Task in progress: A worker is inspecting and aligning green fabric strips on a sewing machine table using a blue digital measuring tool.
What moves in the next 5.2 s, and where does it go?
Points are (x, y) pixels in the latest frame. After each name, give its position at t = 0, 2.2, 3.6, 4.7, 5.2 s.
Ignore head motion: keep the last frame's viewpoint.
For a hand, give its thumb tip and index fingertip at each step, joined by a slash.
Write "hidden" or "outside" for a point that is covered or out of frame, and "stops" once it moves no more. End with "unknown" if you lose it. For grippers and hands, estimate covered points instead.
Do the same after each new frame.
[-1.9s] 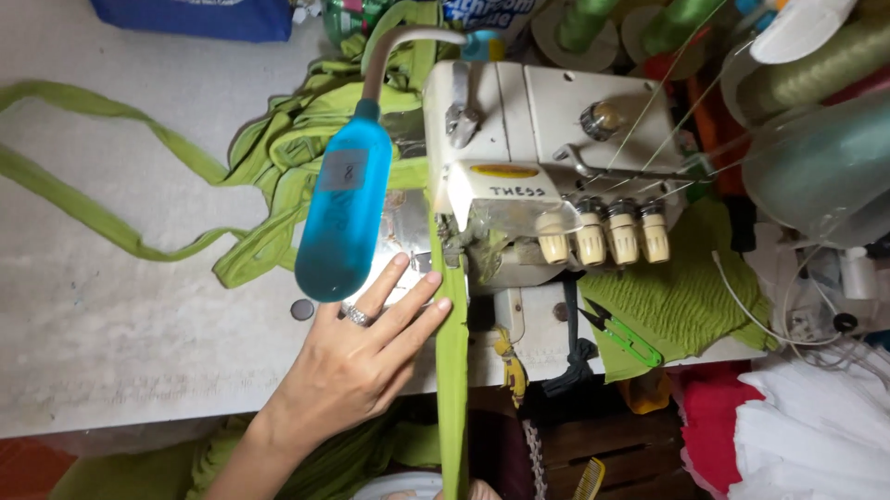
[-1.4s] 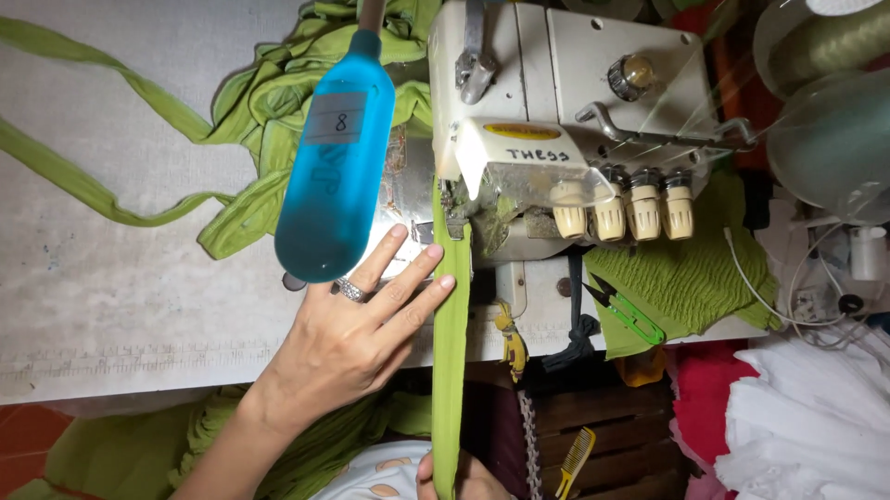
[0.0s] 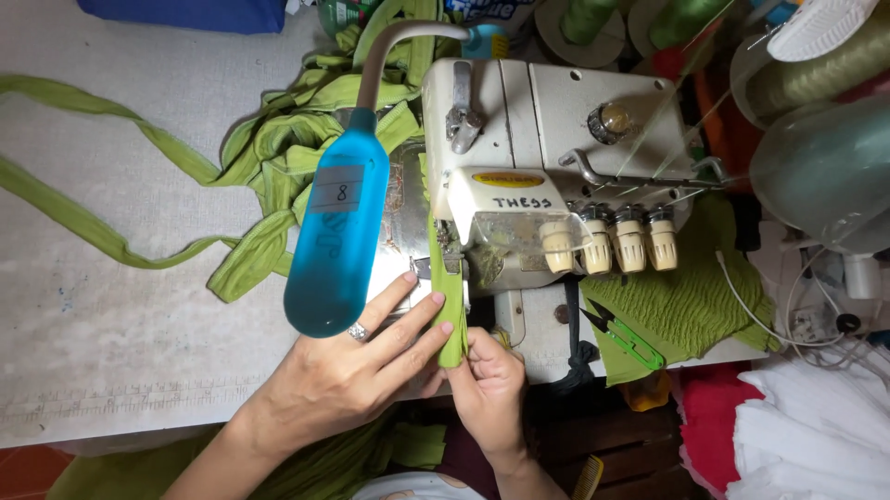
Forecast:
green fabric strip: (445, 264) (322, 192) hidden hidden hidden
green fabric strip: hidden outside (491, 377) (426, 451) (449, 413)
right hand: (442, 345)/(438, 362) (404, 458)/(408, 460) (576, 439)/(548, 426) outside unknown

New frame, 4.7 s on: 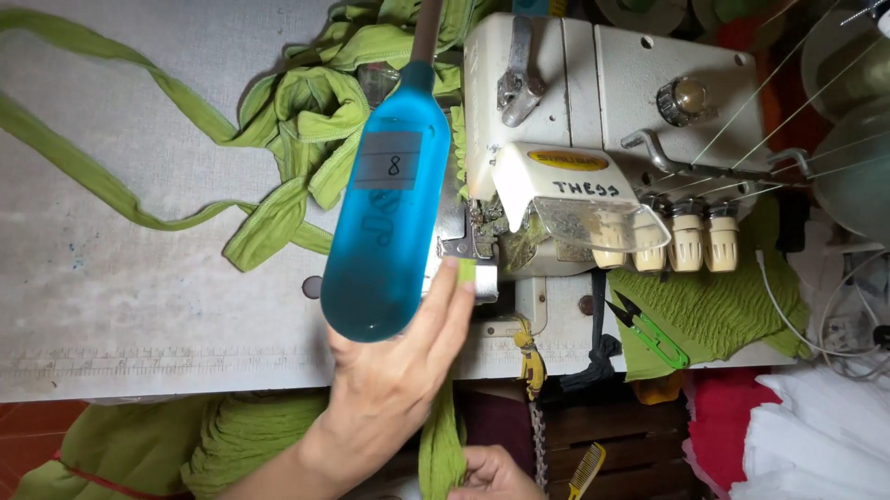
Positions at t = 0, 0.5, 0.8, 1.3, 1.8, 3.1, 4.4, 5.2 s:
green fabric strip: (442, 437) (475, 406) (481, 399) (464, 375) (469, 353) (476, 316) (477, 235) (456, 145)
left hand: (422, 345)/(463, 280) (476, 315)/(491, 259) (478, 325)/(483, 261) (479, 339)/(482, 272) (485, 344)/(477, 272) (424, 337)/(480, 285) (458, 379)/(484, 328) (452, 323)/(484, 261)

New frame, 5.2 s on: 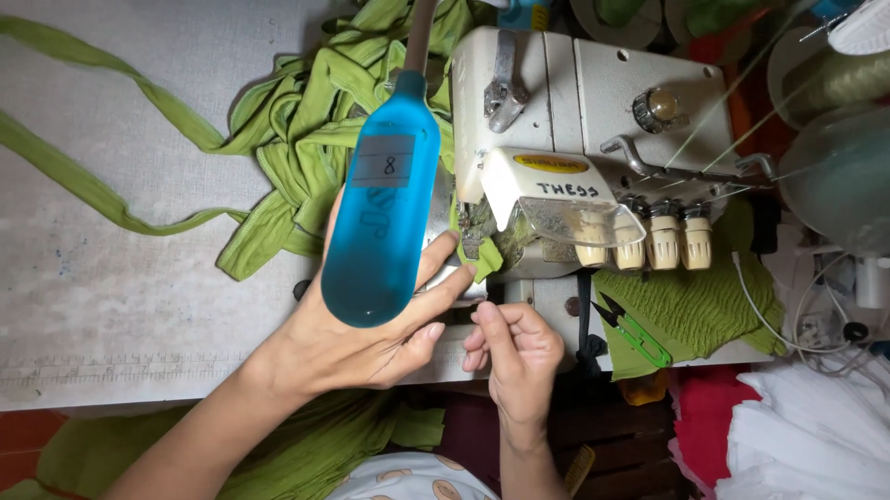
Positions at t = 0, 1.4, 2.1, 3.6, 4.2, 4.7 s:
green fabric strip: (442, 153) (204, 170) stops
green fabric strip: hidden hidden (310, 469) (489, 362) (437, 398) (450, 436)
left hand: (441, 323)/(471, 264) (285, 474)/(266, 478) outside (372, 285)/(346, 295) (392, 293)/(410, 267) (457, 319)/(478, 264)
right hand: (486, 308)/(477, 325) (389, 433)/(386, 440) (441, 429)/(440, 434) (560, 405)/(548, 394) (443, 477)/(427, 474) outside/(431, 494)

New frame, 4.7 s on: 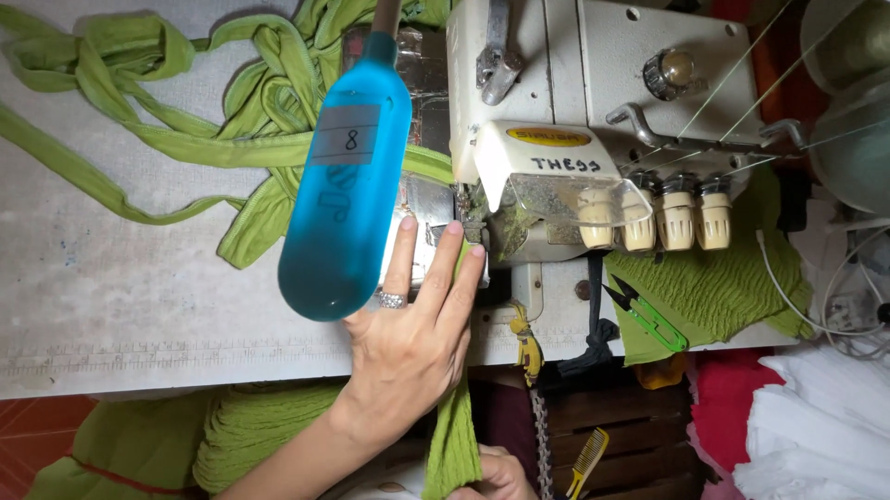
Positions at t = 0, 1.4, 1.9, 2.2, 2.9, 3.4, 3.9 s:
green fabric strip: (453, 424) (465, 364) (447, 357) (455, 353) (458, 337) (461, 320) (464, 292)
left hand: (458, 306)/(478, 248) (433, 314)/(466, 262) (416, 325)/(464, 265) (412, 326)/(463, 277) (408, 336)/(460, 288) (408, 336)/(459, 285) (414, 340)/(464, 297)
right hand: (444, 491)/(438, 480) (481, 421)/(473, 428) (427, 443)/(422, 444) (427, 482)/(434, 488) (445, 474)/(432, 456) (443, 460)/(437, 435) (442, 428)/(440, 426)

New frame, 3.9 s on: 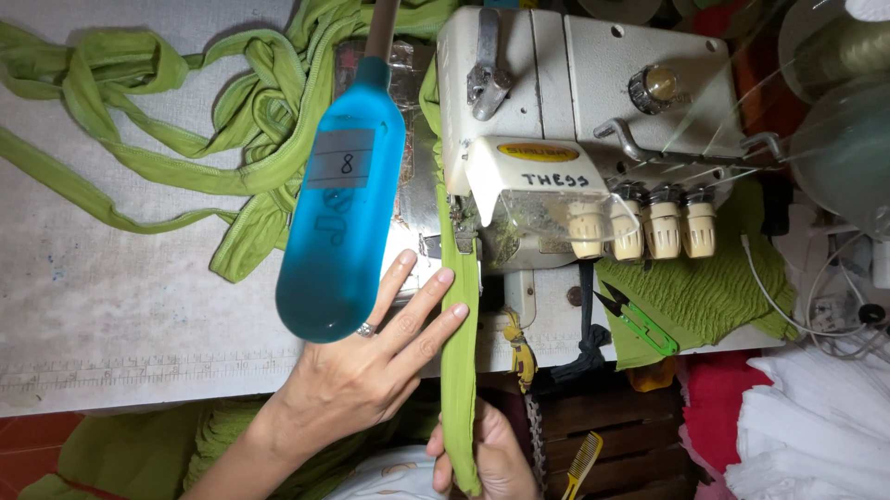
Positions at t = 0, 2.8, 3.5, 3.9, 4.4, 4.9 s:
green fabric strip: (459, 299) (178, 192) stops
green fabric strip: hidden hidden (294, 485) (283, 407) (370, 389) (470, 368)
left hand: (412, 350)/(461, 307) (292, 441)/(269, 427) outside/(265, 479) (112, 441)/(110, 441) (532, 496)/(523, 476) (401, 264)/(394, 243)
right hand: (440, 436)/(437, 434) (391, 432)/(391, 432) (349, 464)/(351, 461) (482, 390)/(479, 392) (465, 470)/(467, 439) (514, 464)/(481, 467)

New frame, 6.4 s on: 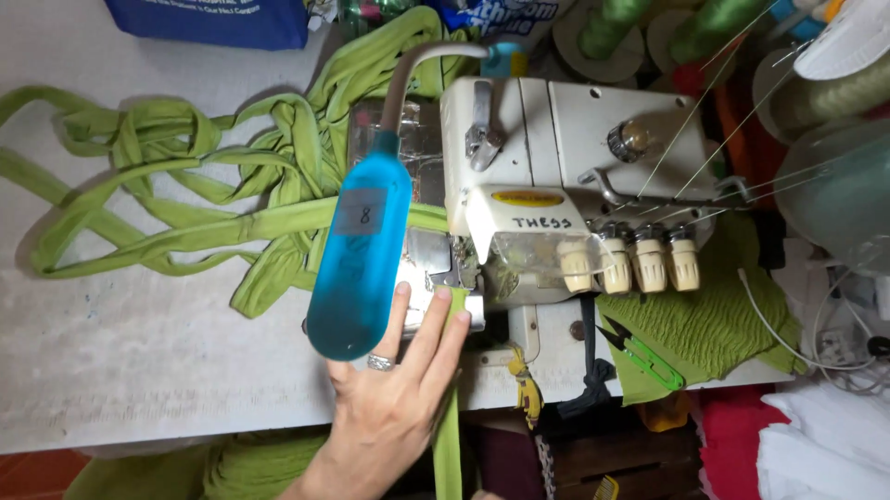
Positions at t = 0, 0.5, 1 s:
green fabric strip: (448, 424) (461, 395) (456, 388)
left hand: (427, 369)/(460, 311) (456, 354)/(461, 293) (439, 357)/(465, 309)

